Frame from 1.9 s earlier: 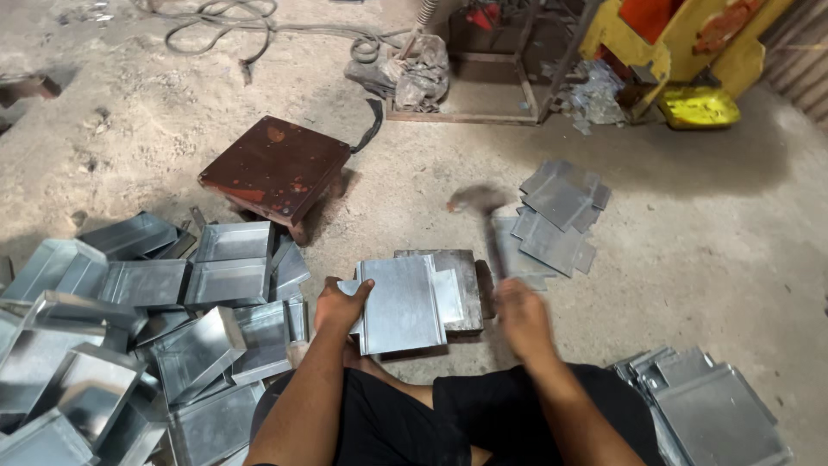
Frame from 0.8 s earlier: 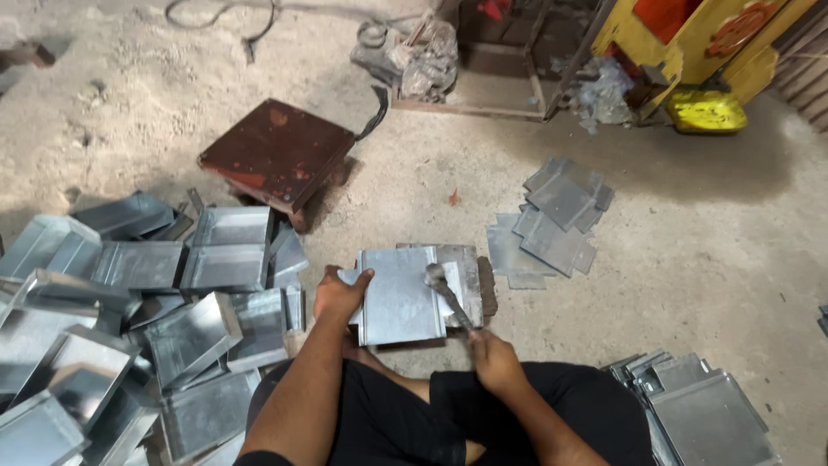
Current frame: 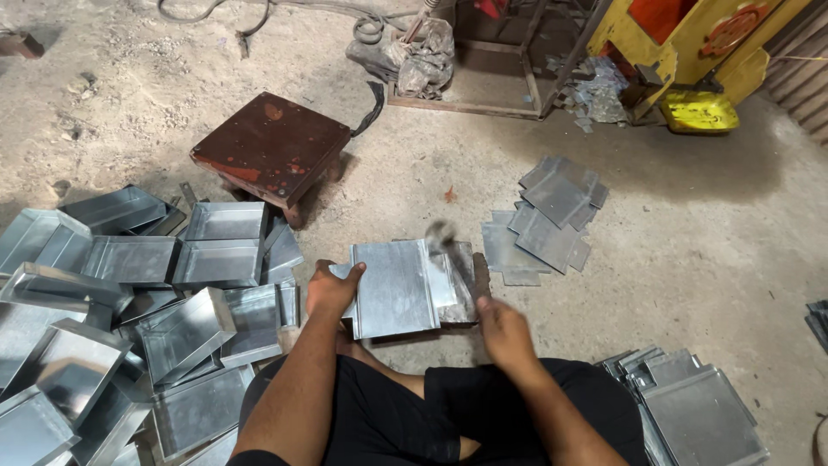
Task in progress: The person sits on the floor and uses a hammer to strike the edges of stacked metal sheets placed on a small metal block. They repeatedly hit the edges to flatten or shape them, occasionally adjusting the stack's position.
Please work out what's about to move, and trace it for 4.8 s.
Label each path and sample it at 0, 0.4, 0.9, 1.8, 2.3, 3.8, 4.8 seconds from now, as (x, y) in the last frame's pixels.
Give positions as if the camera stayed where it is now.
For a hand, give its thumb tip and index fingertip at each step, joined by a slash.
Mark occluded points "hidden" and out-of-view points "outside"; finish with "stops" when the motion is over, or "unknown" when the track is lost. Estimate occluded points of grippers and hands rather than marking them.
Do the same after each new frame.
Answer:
ball-peen hammer: (458, 264) (614, 363) (653, 230) (520, 317) (706, 348) (545, 331) (522, 224)
flat notched metal sheet: (393, 287) (393, 288) (395, 287) (393, 285) (387, 283) (381, 274) (379, 269)
left hand: (365, 265)/(326, 265) (364, 267)/(328, 267) (363, 266)/(327, 265) (357, 263)/(325, 262) (348, 260)/(321, 263) (331, 257)/(309, 261) (327, 254)/(306, 255)
right hand: (482, 303)/(481, 322) (573, 345)/(537, 338) (608, 299)/(563, 299) (503, 346)/(488, 340) (635, 351)/(576, 328) (525, 344)/(505, 337) (536, 290)/(521, 309)

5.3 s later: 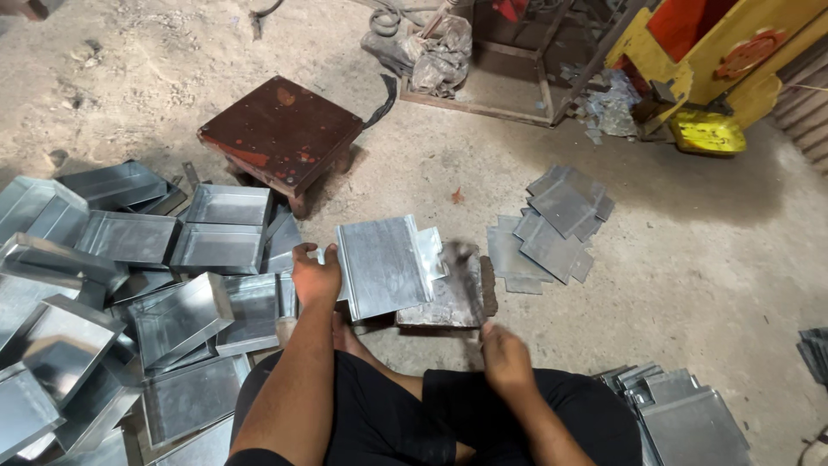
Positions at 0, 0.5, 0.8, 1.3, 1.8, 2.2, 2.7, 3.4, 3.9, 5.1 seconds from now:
ball-peen hammer: (470, 287) (482, 318) (590, 256) (467, 277) (457, 319) (473, 329) (470, 315) (503, 327) (493, 309) (495, 266)
flat notched metal sheet: (382, 267) (385, 261) (382, 263) (381, 261) (378, 262) (378, 268) (383, 263) (418, 271) (414, 268) (402, 306)
left hand: (334, 247)/(312, 249) (333, 241)/(310, 241) (329, 244)/(308, 245) (325, 242)/(306, 243) (325, 245)/(307, 246) (336, 259)/(315, 264) (344, 256)/(334, 260) (359, 295)/(377, 269) (373, 282)/(353, 283) (380, 289)/(338, 287)
right hand: (489, 329)/(485, 347) (500, 349)/(499, 342) (572, 315)/(541, 319) (494, 329)/(491, 345) (478, 358)/(478, 367) (483, 353)/(474, 378) (475, 321)/(467, 334) (492, 327)/(493, 333) (482, 329)/(482, 327) (496, 292)/(508, 270)

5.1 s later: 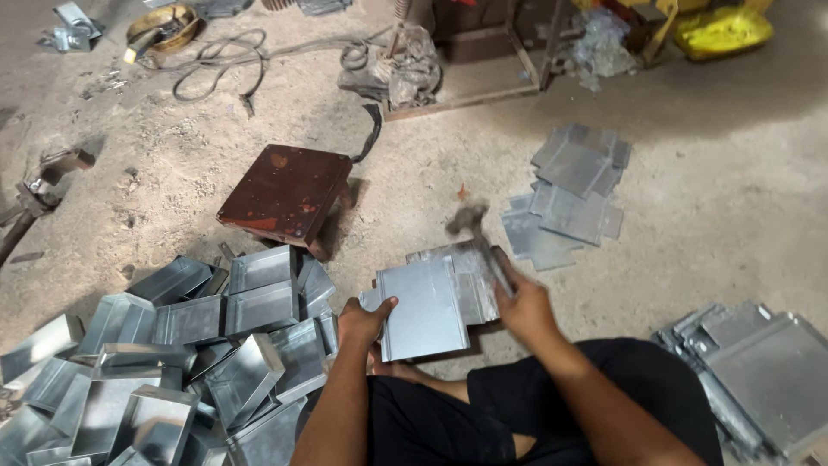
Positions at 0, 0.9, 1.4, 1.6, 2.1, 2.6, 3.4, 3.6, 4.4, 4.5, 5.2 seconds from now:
ball-peen hammer: (485, 249) (590, 205) (564, 182) (675, 224) (607, 169) (502, 217) (577, 183) (640, 235) (477, 283) (475, 254) (483, 232)
flat notched metal sheet: (422, 308) (425, 300) (424, 299) (426, 300) (422, 297) (421, 292) (422, 292) (422, 290) stops
left hand: (395, 299)/(360, 307) (396, 294)/(368, 309) (396, 294)/(366, 307) (395, 293)/(365, 306) (392, 291)/(364, 304) (389, 288)/(361, 299) (390, 285)/(359, 295) (392, 286)/(361, 297) (385, 280)/(355, 295) stops
right hand: (493, 273)/(499, 248) (542, 252)/(552, 233) (547, 241)/(561, 215) (574, 259)/(591, 237) (565, 235)/(581, 211) (517, 266)/(527, 239) (553, 247)/(562, 209) (567, 270)/(576, 243) (498, 296)/(501, 272) (495, 288)/(499, 264) (502, 279)/(510, 252)

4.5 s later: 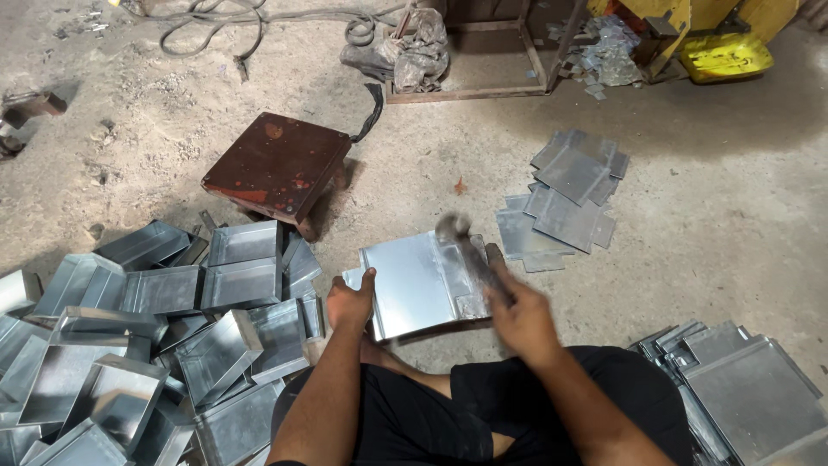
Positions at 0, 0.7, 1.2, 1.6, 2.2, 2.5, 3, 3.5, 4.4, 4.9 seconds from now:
ball-peen hammer: (472, 255) (484, 234) (465, 292) (663, 260) (649, 197) (465, 295) (574, 288) (640, 210) (462, 295) (627, 291)
right hand: (489, 292)/(495, 267) (498, 283)/(508, 257) (483, 307)/(490, 285) (571, 288)/(585, 264) (595, 261)/(603, 223) (483, 311)/(487, 285) (529, 304)/(538, 270) (584, 274)/(583, 240) (485, 317)/(493, 288) (560, 320)/(560, 287)

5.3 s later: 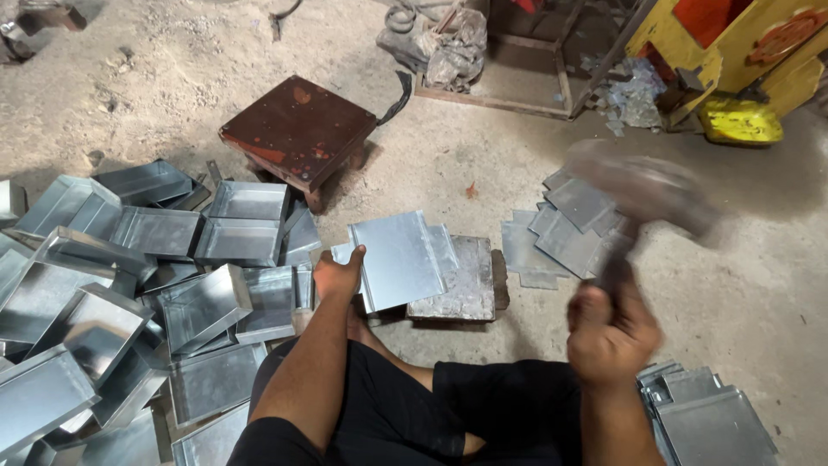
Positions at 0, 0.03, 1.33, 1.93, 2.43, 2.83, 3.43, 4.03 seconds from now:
ball-peen hammer: (626, 237) (658, 255) (488, 321) (481, 323) (533, 330) (536, 329) (641, 307) (511, 289)
flat notched metal sheet: (397, 260) (397, 261) (389, 265) (371, 231) (447, 294) (433, 293) (427, 302) (412, 280)
left hand: (364, 249)/(331, 258) (364, 249)/(331, 258) (336, 250)/(327, 258) (335, 244)/(350, 249) (382, 290)/(395, 273) (368, 315)/(387, 271) (389, 287)/(363, 284) (373, 269)/(344, 271)
right hand: (591, 295)/(600, 264) (596, 306)/(605, 275) (490, 339)/(479, 349) (478, 328)/(473, 342) (525, 329)/(524, 336) (526, 331)/(525, 338) (589, 317)/(608, 305) (508, 326)/(519, 294)

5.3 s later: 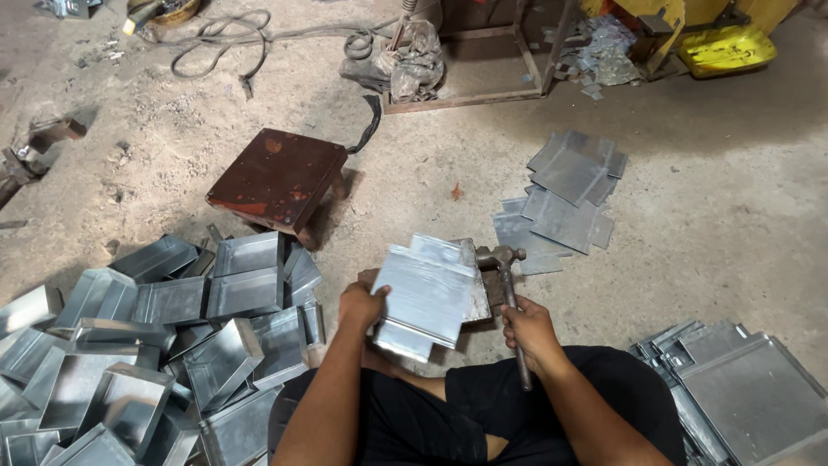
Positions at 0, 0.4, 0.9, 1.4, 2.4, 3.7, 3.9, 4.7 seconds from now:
ball-peen hammer: (510, 294) (513, 294) (510, 287) (503, 280) (487, 287) (506, 258) (485, 247) (508, 213)
flat notched metal sheet: (423, 296) (414, 281) (415, 288) (421, 303) (410, 306) stops
left hand: (386, 288)/(368, 290) (383, 311)/(373, 327) (371, 299)/(350, 286) (382, 296)/(361, 284) (382, 292)/(348, 292) (378, 284)/(348, 288) stops
right hand: (503, 307)/(500, 303) (503, 306)/(502, 298) (502, 306)/(506, 287) (501, 308)/(507, 283) (490, 318)/(498, 313) (508, 298)/(514, 292) (493, 293)/(499, 292) (517, 255)/(511, 269)

